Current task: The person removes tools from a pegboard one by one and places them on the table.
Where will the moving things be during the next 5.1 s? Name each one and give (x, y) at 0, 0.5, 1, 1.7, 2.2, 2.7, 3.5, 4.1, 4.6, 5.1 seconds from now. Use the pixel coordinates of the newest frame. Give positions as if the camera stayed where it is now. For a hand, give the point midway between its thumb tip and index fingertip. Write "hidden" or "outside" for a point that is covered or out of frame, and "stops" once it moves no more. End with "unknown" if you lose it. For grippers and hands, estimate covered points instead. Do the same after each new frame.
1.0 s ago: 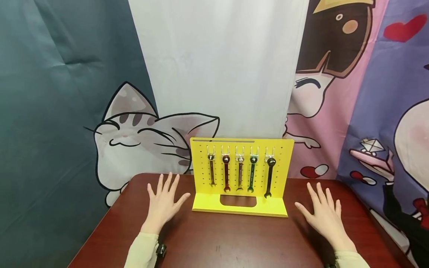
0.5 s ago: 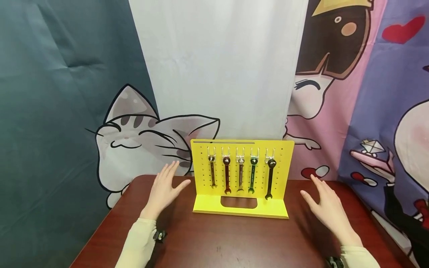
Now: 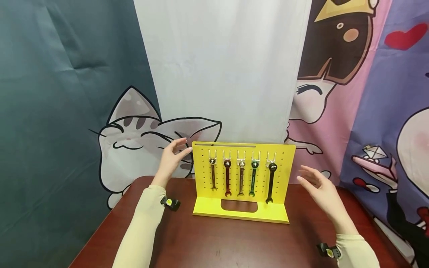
black combination wrench: (271, 183) (271, 183) (271, 183) (270, 184) (272, 184) (284, 181) (309, 185) (304, 199) (300, 209) (300, 216)
left hand: (188, 143) (197, 141) stops
right hand: (300, 173) (279, 176) (271, 178) (271, 178) (273, 179) (284, 175) (306, 177) (302, 188) (298, 198) (298, 204)

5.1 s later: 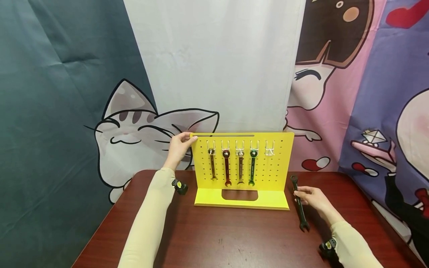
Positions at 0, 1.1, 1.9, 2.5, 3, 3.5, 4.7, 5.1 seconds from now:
black combination wrench: (300, 204) (298, 214) stops
right hand: (297, 192) (296, 204) (297, 208) (296, 208) (295, 206) (295, 207) (280, 178) (264, 169)

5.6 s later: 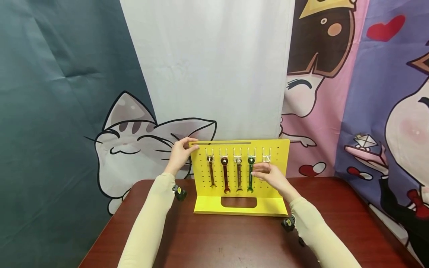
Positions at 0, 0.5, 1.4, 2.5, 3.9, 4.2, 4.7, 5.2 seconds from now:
green combination wrench: (251, 175) (250, 176) (252, 176) (267, 169) (309, 200) (307, 208) (308, 214) (307, 218)
right hand: (252, 170) (250, 171) (251, 169) (266, 162) (306, 188) (305, 196) (304, 204) (304, 209)

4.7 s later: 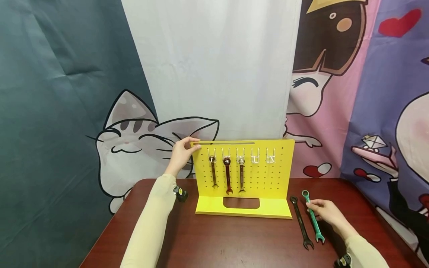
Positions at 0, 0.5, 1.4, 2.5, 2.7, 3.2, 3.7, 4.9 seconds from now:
right hand: (309, 206) (308, 211) (309, 216) (308, 215) (308, 211) (295, 183) (270, 171) (241, 172)

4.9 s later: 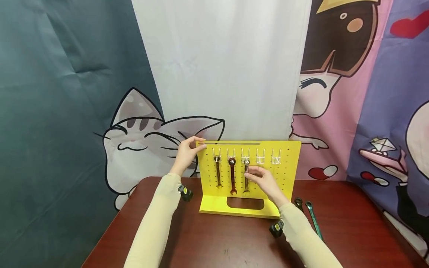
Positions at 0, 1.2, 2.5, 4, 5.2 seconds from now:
silver combination wrench: (246, 176) (250, 181) (290, 172) (336, 206) (331, 224)
right hand: (246, 173) (248, 174) (290, 162) (332, 193) (327, 211)

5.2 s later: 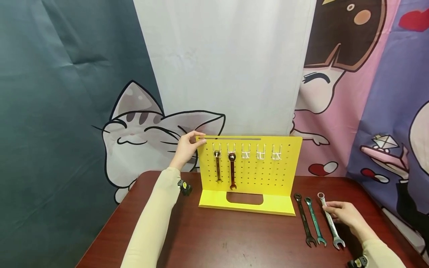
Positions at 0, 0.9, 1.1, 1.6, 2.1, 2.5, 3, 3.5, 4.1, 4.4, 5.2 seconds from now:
right hand: (326, 207) (323, 215) (323, 215) (323, 215) (323, 215) (325, 209) (316, 185) (287, 172) (260, 169) (251, 169) (235, 171)

